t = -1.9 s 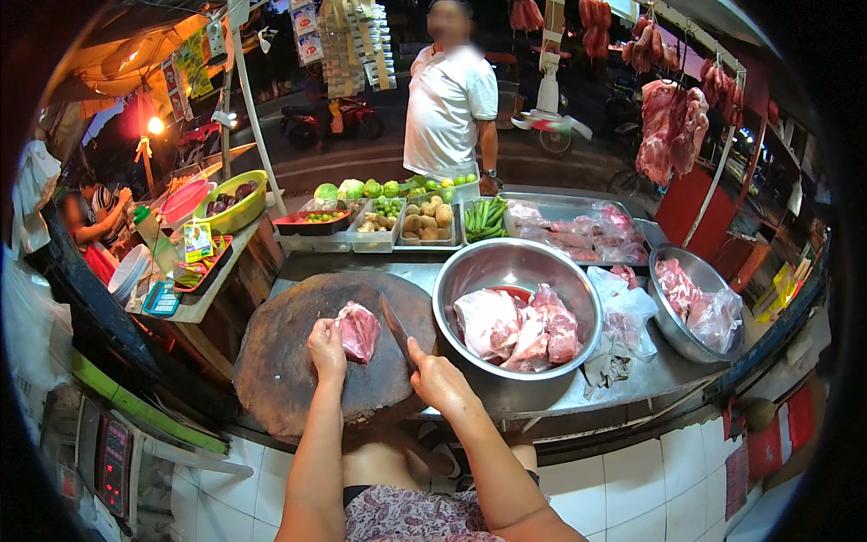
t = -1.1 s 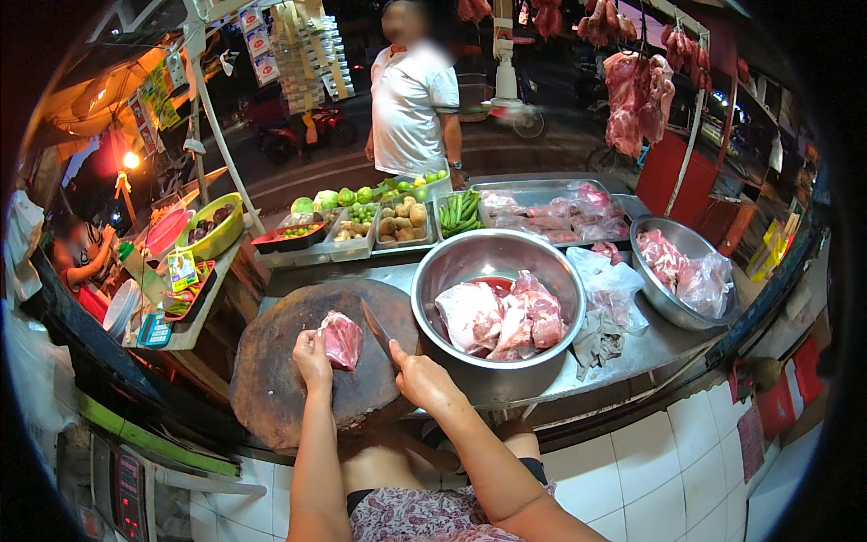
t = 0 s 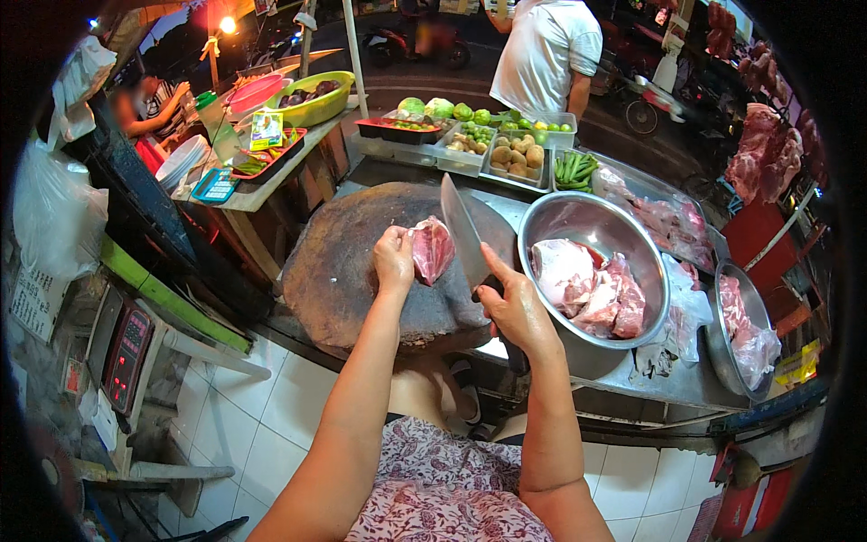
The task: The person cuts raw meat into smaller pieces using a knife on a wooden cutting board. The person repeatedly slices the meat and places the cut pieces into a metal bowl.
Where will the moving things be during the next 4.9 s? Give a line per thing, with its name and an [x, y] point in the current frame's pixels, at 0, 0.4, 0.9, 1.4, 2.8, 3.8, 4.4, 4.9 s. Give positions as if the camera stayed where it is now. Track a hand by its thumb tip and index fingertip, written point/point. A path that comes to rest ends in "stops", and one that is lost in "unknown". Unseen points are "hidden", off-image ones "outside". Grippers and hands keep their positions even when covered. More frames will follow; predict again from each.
kitchen knife: [465, 237] [439, 250] [426, 258] [416, 259] [467, 249] [444, 200] [438, 222] [439, 242]
left hand: [410, 232]/[408, 236] [410, 234]/[409, 238] [404, 233]/[404, 240] [382, 229]/[386, 232] [691, 331]/[693, 318] [443, 226]/[407, 207] [441, 241]/[405, 218] [426, 232]/[399, 212]
right hand: [484, 293]/[484, 252] [459, 298]/[457, 259] [453, 305]/[448, 268] [447, 311]/[436, 274] [476, 282]/[474, 295] [458, 254]/[463, 219] [454, 287]/[459, 247] [454, 312]/[457, 269]

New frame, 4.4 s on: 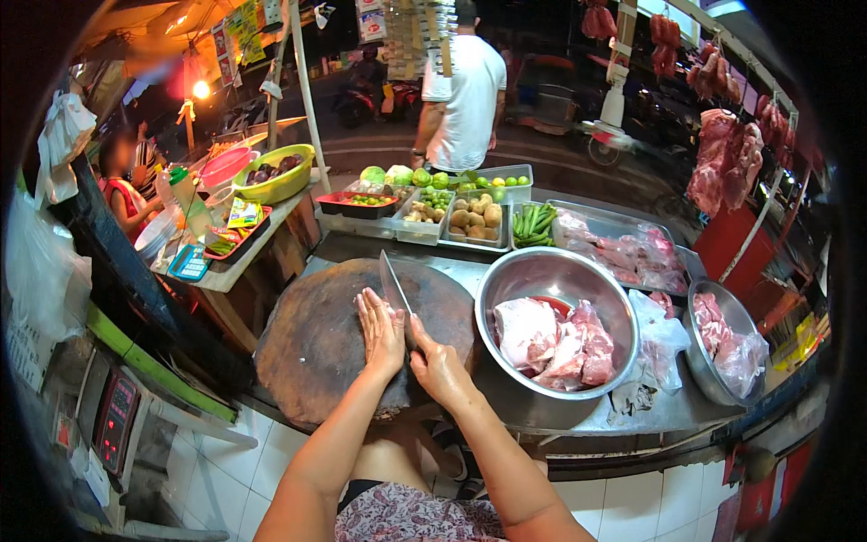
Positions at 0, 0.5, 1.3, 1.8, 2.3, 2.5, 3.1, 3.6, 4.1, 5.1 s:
kitchen knife: [396, 294] [398, 313] [424, 361] [422, 366] [424, 321] [407, 286] [398, 291] [403, 323] [419, 360] [407, 300]
chunk of raw meat: [394, 321] [394, 314] [409, 311] [402, 313] [403, 322] [400, 322] [401, 316] [407, 316] [412, 319] [398, 329]
left hand: [402, 310]/[367, 290] [388, 302]/[362, 283] [410, 305]/[378, 285] [401, 324]/[395, 314] [394, 320]/[395, 320] [393, 320]/[391, 316] [405, 332]/[395, 305] [406, 329]/[390, 304] [410, 328]/[393, 305] [387, 320]/[387, 322]
right hand: [416, 355]/[417, 316] [419, 378]/[418, 337] [452, 407]/[445, 371] [453, 412]/[443, 372] [445, 379]/[446, 339] [421, 340]/[426, 306] [417, 355]/[418, 317] [426, 385]/[423, 345] [437, 396]/[433, 359] [424, 354]/[424, 318]

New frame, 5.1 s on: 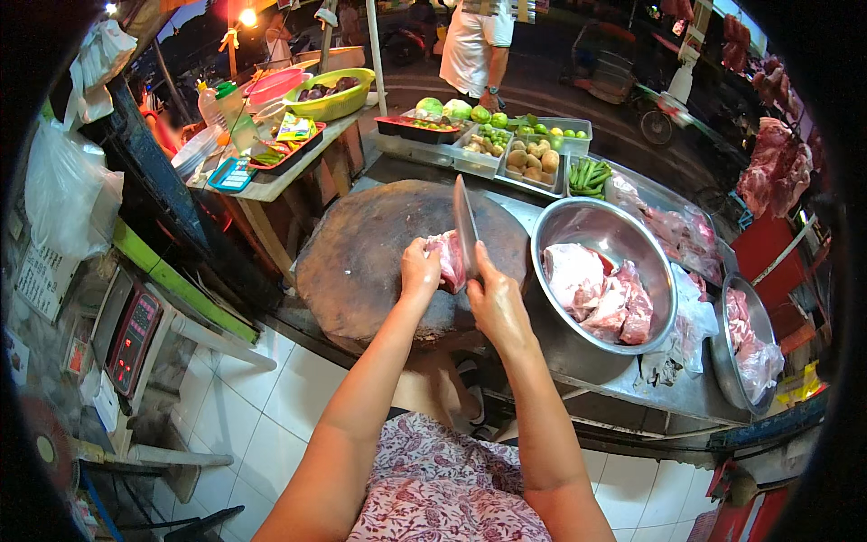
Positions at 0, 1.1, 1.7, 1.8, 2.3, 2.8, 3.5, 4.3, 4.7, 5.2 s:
kitchen knife: [466, 228] [458, 256] [457, 253] [461, 260] [457, 247] [463, 257] [461, 258] [471, 267] [454, 260] [461, 269]
chunk of raw meat: [447, 259] [470, 262] [468, 254] [469, 255] [465, 246] [476, 244] [468, 234] [485, 262] [465, 235] [465, 239]
thin fatty slice of raw meat: hidden hidden hidden hidden hidden hidden hidden [451, 269] [435, 260] [426, 279]
left hand: [438, 248]/[436, 250] [450, 262]/[442, 259] [444, 257]/[435, 256] [444, 260]/[437, 256] [432, 250]/[428, 248] [454, 275]/[454, 266] [447, 268]/[447, 266] [442, 279]/[445, 277] [434, 283]/[430, 279] [432, 253]/[433, 246]
right hand: [476, 285]/[480, 249] [483, 317]/[478, 280] [476, 306]/[474, 272] [476, 312]/[475, 278] [474, 295]/[470, 262] [484, 314]/[479, 276] [486, 313]/[480, 274] [492, 330]/[490, 290] [473, 292]/[467, 268] [487, 299]/[480, 261]

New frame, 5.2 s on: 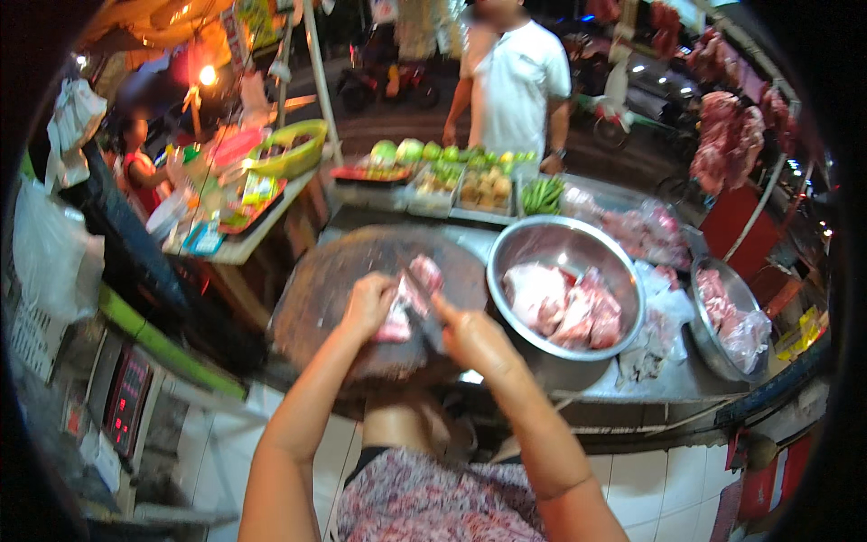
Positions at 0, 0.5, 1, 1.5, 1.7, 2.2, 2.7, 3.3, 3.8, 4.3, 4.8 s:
kitchen knife: [423, 306] [409, 277] [416, 292] [407, 287] [410, 298] [407, 289] [407, 294] [420, 311] [421, 312] [424, 318] [452, 257]
thin fatty slice of raw meat: [394, 320] [395, 330] [395, 330] [393, 326] [396, 325] [394, 327] [395, 332] [355, 323] [285, 240] hidden hidden
left hand: [396, 295]/[397, 289] [404, 295]/[403, 292] [401, 296]/[401, 295] [396, 295]/[396, 297] [393, 305]/[392, 305] [392, 308]/[385, 310] [401, 340]/[397, 311] [348, 324]/[346, 318] [292, 227]/[301, 217] [674, 351]/[670, 339] [382, 262]/[369, 257]
right hand: [451, 331]/[440, 297] [433, 327]/[425, 293] [441, 344]/[434, 307] [435, 332]/[425, 300] [439, 339]/[431, 317] [434, 330]/[425, 304] [434, 333]/[424, 307] [453, 364]/[442, 332] [434, 354]/[430, 324] [430, 364]/[429, 336] [470, 313]/[471, 274]

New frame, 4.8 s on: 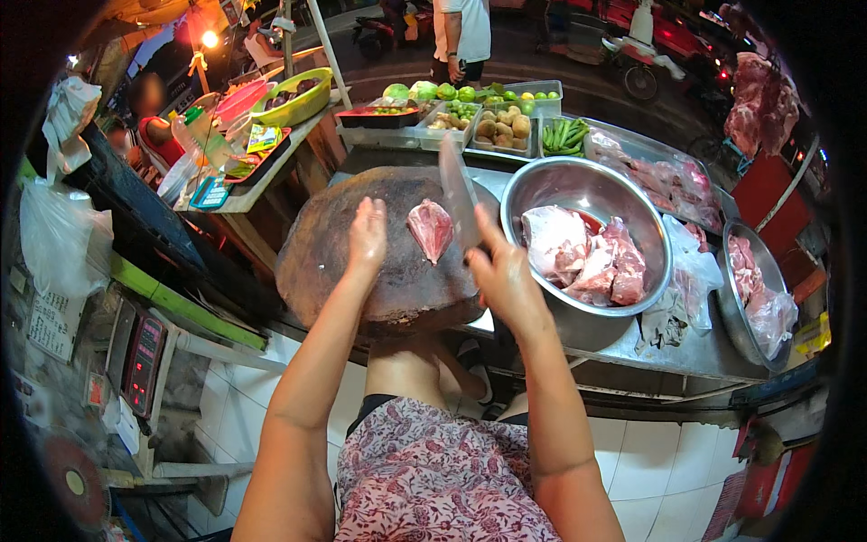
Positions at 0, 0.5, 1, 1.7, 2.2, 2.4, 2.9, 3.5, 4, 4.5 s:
kitchen knife: [458, 194] [444, 178] [441, 193] [449, 253] [455, 274] [454, 274] [443, 266] [460, 263] [476, 231] [452, 230]
chunk of raw meat: [429, 228] [436, 217] [436, 223] [435, 223] [441, 223] [434, 226] [434, 231] [445, 235] [447, 237] [450, 239]
left hand: [385, 202]/[375, 198] [452, 214]/[414, 190] [454, 217]/[416, 189] [451, 214]/[414, 188] [450, 221]/[417, 195] [440, 232]/[423, 226] [435, 228]/[427, 229] [439, 236]/[439, 237] [443, 239]/[445, 239] [445, 237]/[449, 235]
right hand: [477, 255]/[479, 213] [460, 233]/[463, 195] [459, 260]/[461, 220] [465, 300]/[467, 259] [474, 320]/[473, 277] [474, 320]/[472, 276] [473, 323]/[467, 279] [490, 313]/[483, 272] [498, 290]/[497, 248] [478, 282]/[474, 243]

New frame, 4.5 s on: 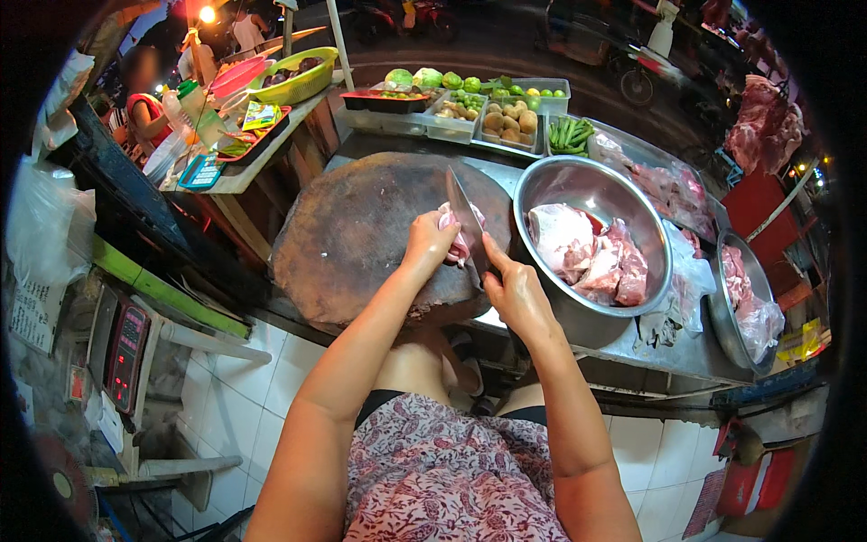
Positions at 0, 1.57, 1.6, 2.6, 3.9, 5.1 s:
kitchen knife: [466, 222] [471, 255] [472, 254] [480, 247] [461, 247] [439, 232]
chunk of raw meat: [461, 232] [457, 245] [458, 245] [457, 239] [443, 229] [438, 231]
left hand: [453, 228]/[456, 227] [470, 233]/[480, 231] [469, 234]/[479, 233] [460, 219]/[470, 221] [446, 213]/[456, 211] [453, 209]/[464, 210]
right hand: [490, 277]/[488, 237] [497, 291]/[488, 245] [497, 293]/[489, 246] [516, 292]/[499, 249] [500, 289]/[482, 247] [465, 267]/[452, 229]

